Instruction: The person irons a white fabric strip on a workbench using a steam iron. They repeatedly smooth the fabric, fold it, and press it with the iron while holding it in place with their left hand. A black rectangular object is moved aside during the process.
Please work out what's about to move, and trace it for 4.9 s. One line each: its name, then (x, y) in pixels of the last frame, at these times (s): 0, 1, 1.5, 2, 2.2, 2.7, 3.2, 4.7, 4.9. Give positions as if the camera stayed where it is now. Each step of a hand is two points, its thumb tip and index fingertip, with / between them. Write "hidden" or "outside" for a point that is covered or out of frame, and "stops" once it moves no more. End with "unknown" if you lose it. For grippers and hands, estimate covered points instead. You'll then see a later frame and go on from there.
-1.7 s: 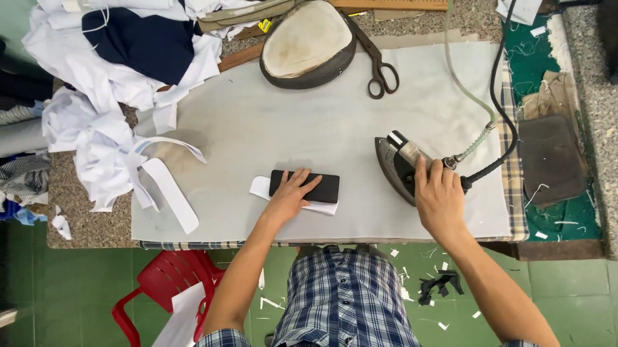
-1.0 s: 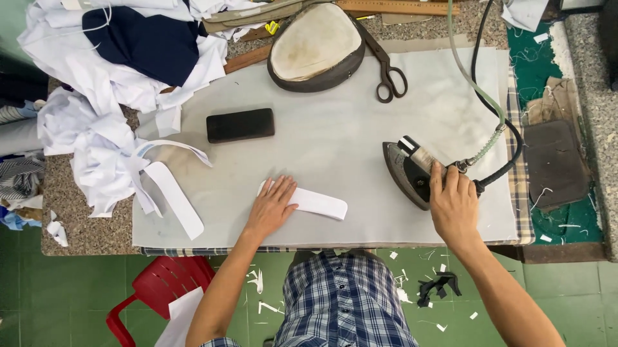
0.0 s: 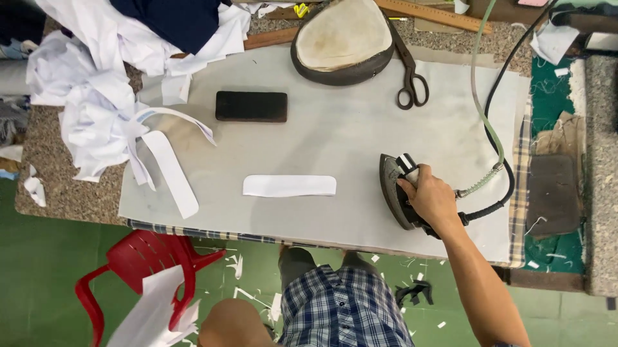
steam iron: (409, 193) (381, 216) (372, 218) (340, 232) (337, 231) (340, 227) (343, 222) (342, 187) (345, 189)
left hand: outside (285, 159)/(295, 153) (307, 225)/(320, 200) (312, 224)/(322, 200) (312, 223)/(322, 200) (312, 220)/(321, 199) (316, 212)/(320, 190) (322, 216)/(320, 192) (322, 216)/(320, 194)
right hand: (398, 182)/(420, 173) (381, 200)/(396, 196) (371, 209)/(389, 203) (336, 230)/(355, 225) (332, 228)/(349, 224) (329, 219)/(350, 220) (330, 214)/(347, 219) (330, 178)/(352, 171) (340, 234)/(350, 197)

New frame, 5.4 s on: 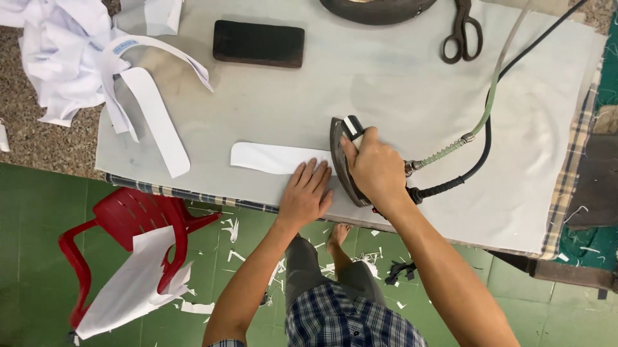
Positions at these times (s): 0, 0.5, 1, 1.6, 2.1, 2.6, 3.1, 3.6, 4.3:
steam iron: (361, 162) (354, 159) (352, 159) (343, 155) (349, 159) (348, 159) (343, 152) (339, 147) (345, 146)
black rectangular block: (258, 44) (258, 44) (258, 44) (258, 44) (258, 44) (258, 44) (258, 44) (258, 44) (282, 79)
left hand: (333, 189)/(332, 168) (318, 186)/(313, 163) (272, 175)/(253, 149) (271, 176)/(252, 150) (269, 178)/(242, 154) (299, 185)/(283, 158) (289, 184)/(268, 157) (268, 128)/(248, 98) (290, 104)/(283, 69)
right hand: (342, 141)/(367, 149) (337, 149)/(360, 150) (330, 155)/(353, 146) (321, 159)/(341, 147) (321, 163)/(342, 151) (317, 158)/(334, 142) (321, 159)/(340, 148) (309, 162)/(332, 147) (306, 162)/(331, 147)

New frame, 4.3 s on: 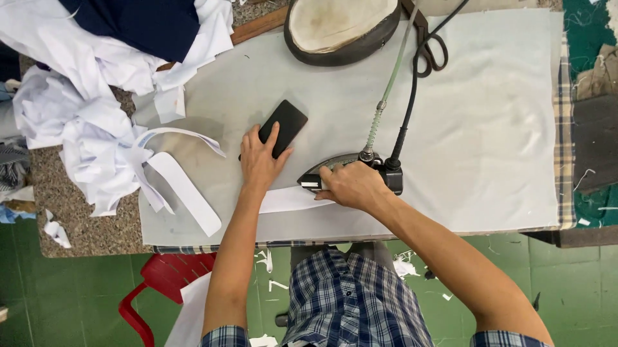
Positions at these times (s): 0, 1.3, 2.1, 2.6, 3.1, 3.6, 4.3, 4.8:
steam iron: (346, 176) (460, 181) (460, 180) (458, 178) (458, 181) (456, 179) (456, 172) (459, 174)
white fabric strip: (297, 198) (297, 198) (297, 198) (300, 199) (301, 197) (373, 179) (332, 192) (347, 188)
black rectangular block: (278, 130) (345, 191) (301, 142) (265, 105) stops
left hand: (290, 149)/(277, 122) (347, 208)/(364, 190) (306, 161)/(314, 140) (348, 216)/(340, 190) (323, 197)/(314, 178) (378, 183)/(376, 179) (310, 230)/(322, 237) (350, 198)/(354, 183)
right hand: (316, 198)/(334, 180) (449, 196)/(490, 165) (457, 164)/(478, 165) (455, 161)/(478, 162) (451, 166)/(474, 166) (444, 169)/(462, 163) (441, 162)/(463, 158) (447, 167)/(463, 158)

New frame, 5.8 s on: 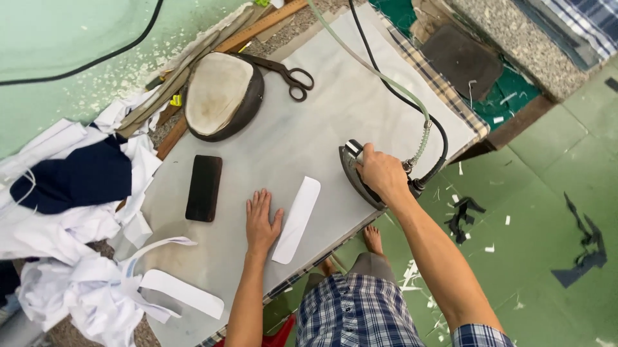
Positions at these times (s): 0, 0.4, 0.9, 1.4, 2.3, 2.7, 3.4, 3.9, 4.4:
steam iron: (367, 174) (373, 148) (365, 142) (353, 162) (332, 184) (340, 173) (353, 155) stops
white fabric strip: (296, 220) (297, 217) (304, 223) (307, 223) (301, 230) (299, 247) (295, 235) stops
left hand: (283, 209)/(270, 193) (287, 240)/(270, 238) (306, 270)/(293, 265) (320, 209)/(316, 191) (304, 225)/(284, 203) (307, 247)/(299, 221) (314, 222)/(290, 210) (317, 219)/(291, 206) (315, 216)/(293, 205)
right hand: (359, 169)/(370, 162) (362, 142)/(372, 129) (353, 136)/(364, 120) (339, 157)/(350, 139) (316, 174)/(334, 163) (331, 169)/(345, 157) (379, 185)/(372, 150) (384, 182)/(373, 151) (348, 147)/(349, 136)

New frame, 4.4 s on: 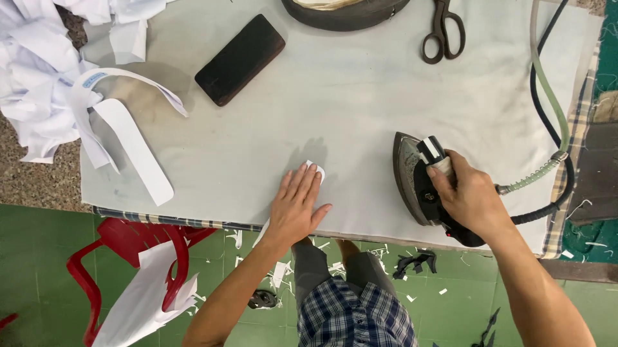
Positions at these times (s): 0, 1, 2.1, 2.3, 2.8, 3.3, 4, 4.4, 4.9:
steam iron: (431, 182) (351, 180) (334, 169) (333, 169) (332, 172) (332, 175) (324, 164) (369, 148) (439, 169)
black rectangular block: (239, 60) (239, 60) (239, 60) (245, 57) (236, 138) (229, 162) (280, 220) (306, 186) (318, 162)
left hand: (332, 204)/(320, 173) (320, 197)/(309, 169) (276, 142)/(247, 113) (256, 91)/(229, 60) (251, 175)/(221, 148) (239, 180)/(213, 158) (284, 243)/(270, 216) (311, 211)/(309, 186) (318, 180)/(325, 163)
right hand: (434, 173)/(443, 159) (333, 188)/(352, 170) (306, 161)/(331, 158) (307, 161)/(332, 158) (307, 162)/(331, 160) (304, 163)/(325, 146) (294, 154)/(318, 149) (345, 130)/(371, 129) (433, 214)/(461, 178)

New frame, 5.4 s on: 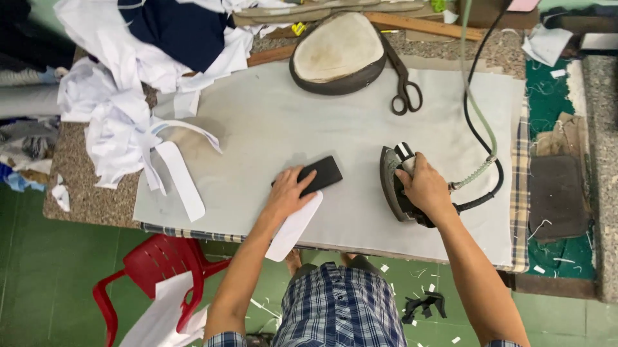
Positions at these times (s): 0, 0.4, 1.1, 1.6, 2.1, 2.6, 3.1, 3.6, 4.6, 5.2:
steam iron: (406, 184) (404, 180) (400, 182) (326, 201) (316, 204) (316, 200) (318, 204) (316, 199) (321, 185) (351, 199)
white fabric strip: (295, 226) (298, 218) (294, 220) (287, 209) (289, 207) (290, 208) (290, 209) (289, 208) (289, 208) (292, 212)
black rectangular block: (311, 177) (262, 135) stops
left hand: (315, 193)/(315, 172) (282, 214)/(275, 201) (311, 219)/(315, 196) (294, 202)/(303, 181) (294, 199)/(301, 180) (294, 199)/(298, 181) (299, 200)/(301, 175) (297, 199)/(301, 174) (297, 194)/(297, 176) (291, 181)/(288, 165)
right hand: (394, 174)/(417, 158) (391, 168)/(415, 156) (396, 165)/(415, 162) (322, 191)/(344, 189) (304, 196)/(324, 200) (304, 193)/(321, 199) (305, 200)/(323, 203) (305, 195)/(323, 196) (306, 182)/(324, 183) (335, 187)/(354, 183)

